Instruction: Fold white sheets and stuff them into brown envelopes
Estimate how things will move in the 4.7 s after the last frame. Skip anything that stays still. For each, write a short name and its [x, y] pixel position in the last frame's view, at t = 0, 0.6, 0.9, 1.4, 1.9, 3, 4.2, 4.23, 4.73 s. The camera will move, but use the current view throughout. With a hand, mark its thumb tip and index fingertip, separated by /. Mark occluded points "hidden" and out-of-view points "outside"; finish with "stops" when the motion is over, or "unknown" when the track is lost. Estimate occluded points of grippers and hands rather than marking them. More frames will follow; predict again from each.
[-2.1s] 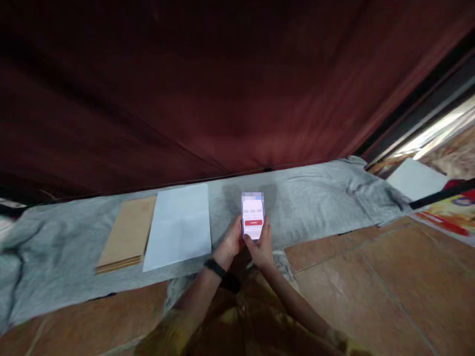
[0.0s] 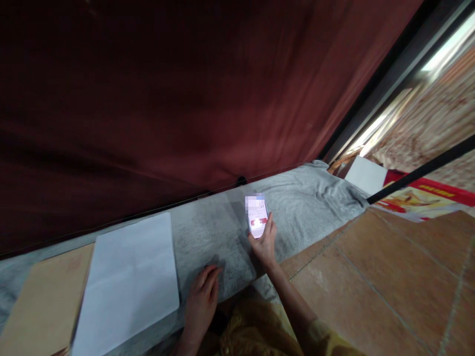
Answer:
smartphone in lilac case: [257, 216] [257, 217] [257, 216] [256, 217] [266, 210] [277, 205] [283, 206] stops
white paper sheet: [131, 281] [131, 281] [131, 281] [131, 281] [131, 281] [131, 281] [121, 287] [122, 287] [117, 289]
left hand: [216, 281]/[222, 271] [216, 281]/[222, 271] [216, 281]/[223, 270] [216, 281]/[222, 270] [215, 281]/[222, 271] [206, 287]/[214, 275] [138, 310]/[113, 303] [138, 311]/[114, 303] [138, 316]/[118, 304]
right hand: [252, 233]/[272, 215] [251, 232]/[272, 214] [251, 233]/[271, 215] [252, 233]/[270, 215] [262, 227]/[278, 209] [274, 219]/[287, 204] [169, 264]/[176, 260] [169, 264]/[175, 260] [165, 263]/[170, 268]

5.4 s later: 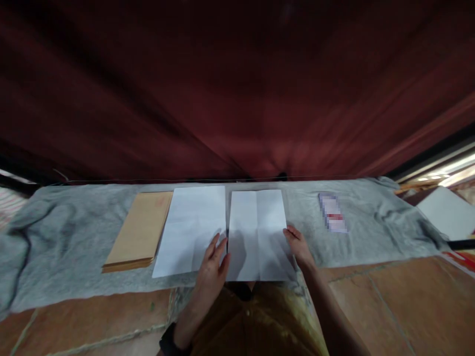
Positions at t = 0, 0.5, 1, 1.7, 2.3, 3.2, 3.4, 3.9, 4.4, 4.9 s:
white paper sheet: [258, 232] [266, 237] [267, 231] [262, 217] stops
left hand: [225, 255]/[227, 239] [222, 260]/[243, 242] [232, 249]/[243, 237] [236, 234]/[233, 223] [234, 235]/[230, 221] [262, 245]/[269, 229] [261, 245]/[262, 227] [261, 236]/[259, 218] [261, 227]/[260, 212] [257, 228]/[257, 214]
right hand: [283, 230]/[282, 232] [291, 238]/[292, 227] unknown

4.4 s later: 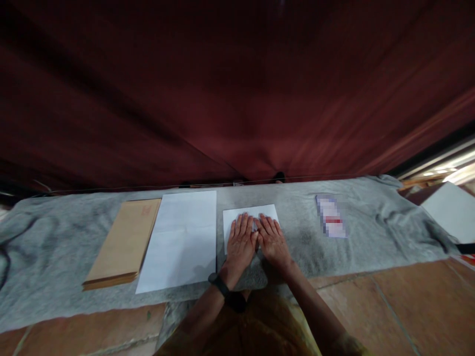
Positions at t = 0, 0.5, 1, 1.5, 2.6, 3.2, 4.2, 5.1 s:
white paper sheet: [252, 227] [251, 227] [251, 227] [252, 228] [252, 228] [252, 228] [254, 250] [252, 253]
left hand: [254, 234]/[252, 219] [250, 236]/[249, 220] [241, 251]/[238, 234] [245, 258]/[243, 241] unknown
right hand: [260, 235]/[255, 221] [254, 226]/[252, 213] [273, 227]/[273, 213] [264, 236]/[262, 221] [271, 246]/[270, 231] [272, 246]/[271, 231] [271, 266]/[263, 256] [268, 269]/[262, 258]

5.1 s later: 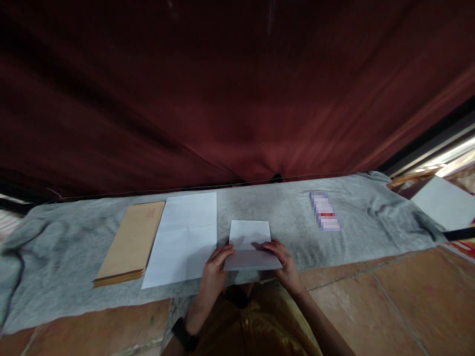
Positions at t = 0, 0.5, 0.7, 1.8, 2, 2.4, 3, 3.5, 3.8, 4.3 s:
white paper sheet: [251, 246] [253, 236] stops
left hand: [228, 264]/[236, 254] [233, 247]/[234, 240] [233, 244]/[231, 233] [252, 251]/[256, 238] [260, 255]/[260, 236] [257, 260]/[262, 239] [248, 262]/[251, 241] [246, 264]/[242, 243] [257, 250]/[259, 231] [259, 241]/[261, 226]
right hand: [266, 260]/[260, 250] [272, 244]/[275, 231] [272, 242]/[275, 227] [269, 244]/[264, 230] [269, 244]/[264, 230] [249, 250]/[247, 233] [255, 247]/[252, 233] [264, 246]/[262, 230] stops

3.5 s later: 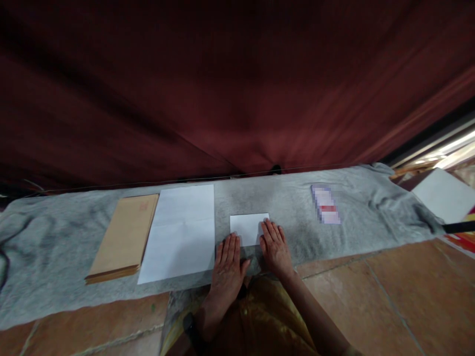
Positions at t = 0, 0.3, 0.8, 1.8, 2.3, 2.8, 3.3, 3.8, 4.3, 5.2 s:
left hand: [245, 259]/[241, 237] [256, 244]/[258, 226] [259, 235]/[260, 220] [263, 259]/[266, 243] [261, 263]/[264, 244] [256, 259]/[254, 240] [252, 236]/[249, 218] [247, 238]/[241, 221] [249, 239]/[241, 220] [251, 240]/[242, 220]

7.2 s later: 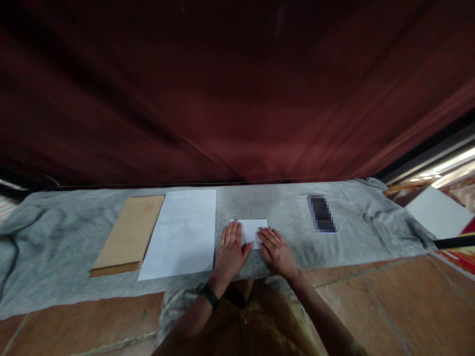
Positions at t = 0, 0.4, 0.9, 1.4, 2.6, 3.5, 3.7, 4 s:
left hand: [250, 244]/[241, 225] [250, 244]/[241, 225] [249, 244]/[244, 225] [249, 244]/[245, 226] [243, 247]/[250, 240] unknown
right hand: [263, 246]/[258, 234] [264, 245]/[259, 232] [263, 244]/[259, 230] [266, 242]/[262, 227] [258, 246]/[251, 235] [257, 244]/[252, 248] [266, 250]/[260, 241] [257, 254]/[252, 238]

